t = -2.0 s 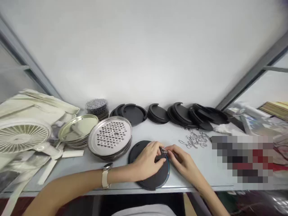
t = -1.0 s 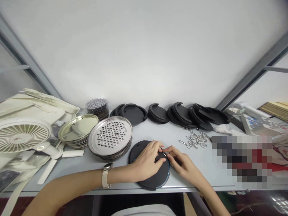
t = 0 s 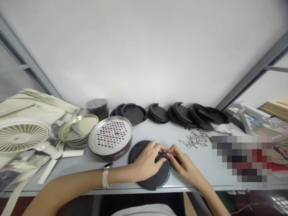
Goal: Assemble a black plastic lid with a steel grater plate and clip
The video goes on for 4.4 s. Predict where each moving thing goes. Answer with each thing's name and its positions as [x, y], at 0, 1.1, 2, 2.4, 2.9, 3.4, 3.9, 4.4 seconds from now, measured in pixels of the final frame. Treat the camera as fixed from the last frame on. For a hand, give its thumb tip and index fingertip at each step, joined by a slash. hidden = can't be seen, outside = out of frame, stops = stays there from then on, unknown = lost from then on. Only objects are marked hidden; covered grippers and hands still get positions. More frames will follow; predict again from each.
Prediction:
right hand: [168, 154]/[167, 157] [168, 154]/[171, 162] [168, 152]/[170, 158] [166, 151]/[170, 159] [165, 150]/[167, 157] [165, 149]/[167, 158] [166, 151]/[170, 159] [167, 153]/[170, 159]

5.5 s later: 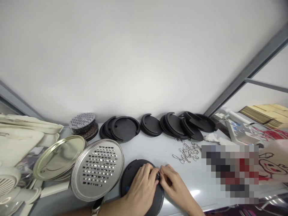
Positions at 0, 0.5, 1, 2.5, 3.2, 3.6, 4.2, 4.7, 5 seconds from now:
left hand: [155, 180]/[160, 172] [153, 181]/[159, 174] [153, 180]/[160, 173] [152, 177]/[156, 169] [152, 176]/[157, 172] [152, 175]/[157, 169] [152, 175]/[158, 165] stops
right hand: [160, 174]/[166, 183] [159, 172]/[164, 183] [159, 172]/[164, 183] [160, 172]/[160, 180] [162, 171]/[161, 178] [159, 170]/[159, 178] stops

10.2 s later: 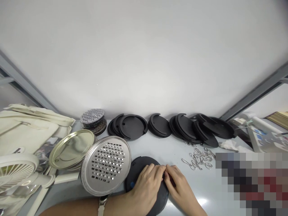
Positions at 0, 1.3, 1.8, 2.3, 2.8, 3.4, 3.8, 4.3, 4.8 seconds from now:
left hand: [159, 178]/[166, 172] [159, 177]/[165, 176] [158, 177]/[165, 176] [158, 178]/[164, 178] [158, 177]/[164, 178] [159, 178]/[164, 175] [158, 178]/[163, 176] [158, 179]/[163, 178] [160, 179]/[165, 170]

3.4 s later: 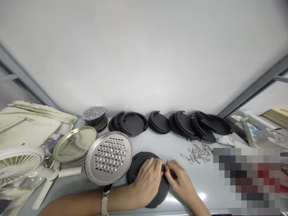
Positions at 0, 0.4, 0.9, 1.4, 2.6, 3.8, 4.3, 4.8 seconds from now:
right hand: [164, 167]/[170, 177] [164, 166]/[164, 174] [165, 166]/[167, 175] [165, 167]/[167, 176] [165, 167]/[169, 177] [165, 166]/[167, 175] [165, 166]/[166, 177] [165, 166]/[164, 175]

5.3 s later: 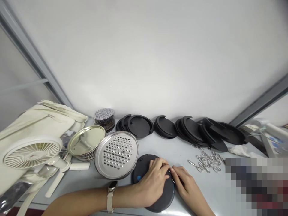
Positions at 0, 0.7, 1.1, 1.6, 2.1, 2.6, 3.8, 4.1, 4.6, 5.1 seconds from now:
left hand: [166, 175]/[173, 170] [168, 176]/[173, 166] [169, 177]/[174, 168] [169, 182]/[175, 167] [170, 182]/[175, 167] [170, 182]/[176, 171] [172, 186]/[176, 171] stops
right hand: [171, 170]/[171, 180] [171, 170]/[168, 176] [172, 171]/[168, 176] [171, 173]/[174, 185] [172, 173]/[176, 183] [171, 175]/[178, 184] [172, 174]/[179, 188] [172, 175]/[177, 187] [171, 175]/[177, 187] [172, 172]/[177, 184]

